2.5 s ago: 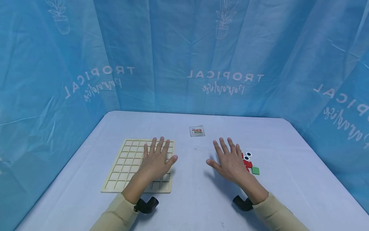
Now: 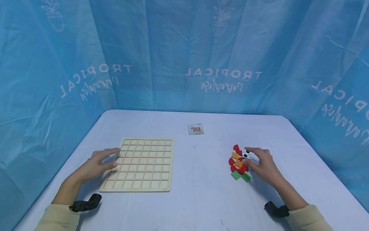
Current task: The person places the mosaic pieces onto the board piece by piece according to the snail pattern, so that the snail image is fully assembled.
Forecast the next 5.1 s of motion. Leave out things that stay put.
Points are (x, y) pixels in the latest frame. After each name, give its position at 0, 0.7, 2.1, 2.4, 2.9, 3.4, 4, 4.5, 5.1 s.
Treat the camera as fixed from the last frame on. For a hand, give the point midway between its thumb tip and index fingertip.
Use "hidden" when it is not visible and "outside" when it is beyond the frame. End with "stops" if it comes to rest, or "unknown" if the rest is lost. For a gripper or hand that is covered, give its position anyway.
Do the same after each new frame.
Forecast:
wooden grid board: (140, 164) (140, 164) (164, 165) (179, 166) (194, 168) stops
left hand: (117, 156) (111, 161) (133, 162) (148, 163) (162, 165) stops
right hand: (239, 154) (243, 161) (239, 166) stops

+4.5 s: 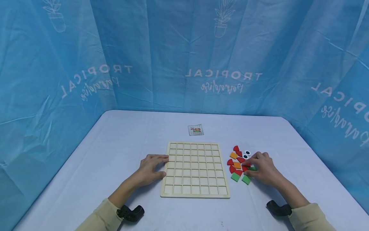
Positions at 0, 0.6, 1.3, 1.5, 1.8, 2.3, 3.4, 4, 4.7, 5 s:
red quarter-circle tile: (245, 169) (245, 169) (228, 159) (222, 157) (214, 156) (210, 158) stops
right hand: (238, 168) (238, 168) (222, 159) (216, 158) (209, 157) (204, 158) (204, 158) (228, 159) (237, 160) (237, 155)

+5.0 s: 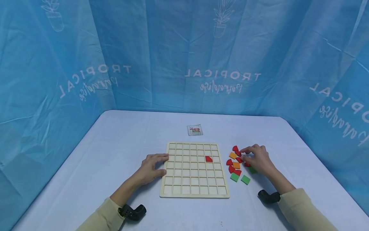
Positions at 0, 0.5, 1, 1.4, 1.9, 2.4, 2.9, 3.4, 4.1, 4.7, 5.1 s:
red quarter-circle tile: (235, 148) (235, 148) (233, 148) (233, 147) (232, 148) (232, 148) (230, 149) (231, 149) (218, 156) (209, 164) (210, 165)
right hand: (236, 155) (233, 149) (229, 147) (228, 147) (231, 150) (232, 147) (226, 148) (225, 149) (213, 157) (204, 164) (204, 165)

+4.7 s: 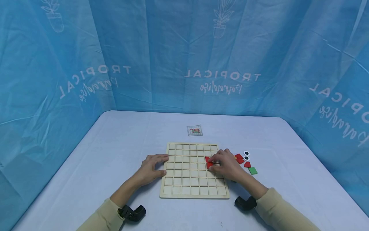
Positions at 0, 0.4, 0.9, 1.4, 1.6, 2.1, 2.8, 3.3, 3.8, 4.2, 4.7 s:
orange square tile: (236, 166) (236, 166) (236, 166) (236, 166) (236, 166) (237, 166) (238, 167) (238, 165) (222, 159) (208, 157) (204, 157)
right hand: (204, 165) (204, 165) (214, 160) (229, 157) (231, 161) (232, 165) (234, 166) (234, 165) (217, 159) (205, 157) (199, 157)

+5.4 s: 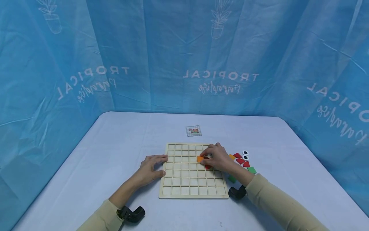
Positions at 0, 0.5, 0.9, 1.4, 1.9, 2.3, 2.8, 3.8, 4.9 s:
orange square tile: (232, 157) (232, 157) (232, 157) (231, 157) (232, 158) (233, 160) (222, 158) (201, 165) (201, 166)
right hand: (196, 159) (203, 154) (222, 155) (225, 157) (227, 158) (229, 159) (218, 158) (198, 164) (210, 160)

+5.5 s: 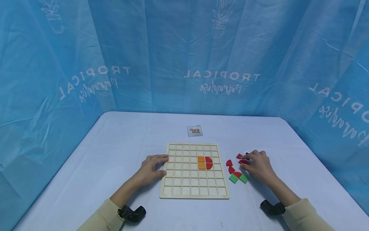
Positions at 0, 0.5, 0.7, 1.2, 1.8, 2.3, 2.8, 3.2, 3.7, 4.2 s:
red quarter-circle tile: (242, 162) (241, 163) (240, 164) (240, 164) (207, 156) (195, 155) (194, 159) stops
right hand: (236, 162) (237, 164) (236, 164) (237, 163) (204, 156) (192, 155) (191, 158) (191, 159) (201, 153) (229, 155)

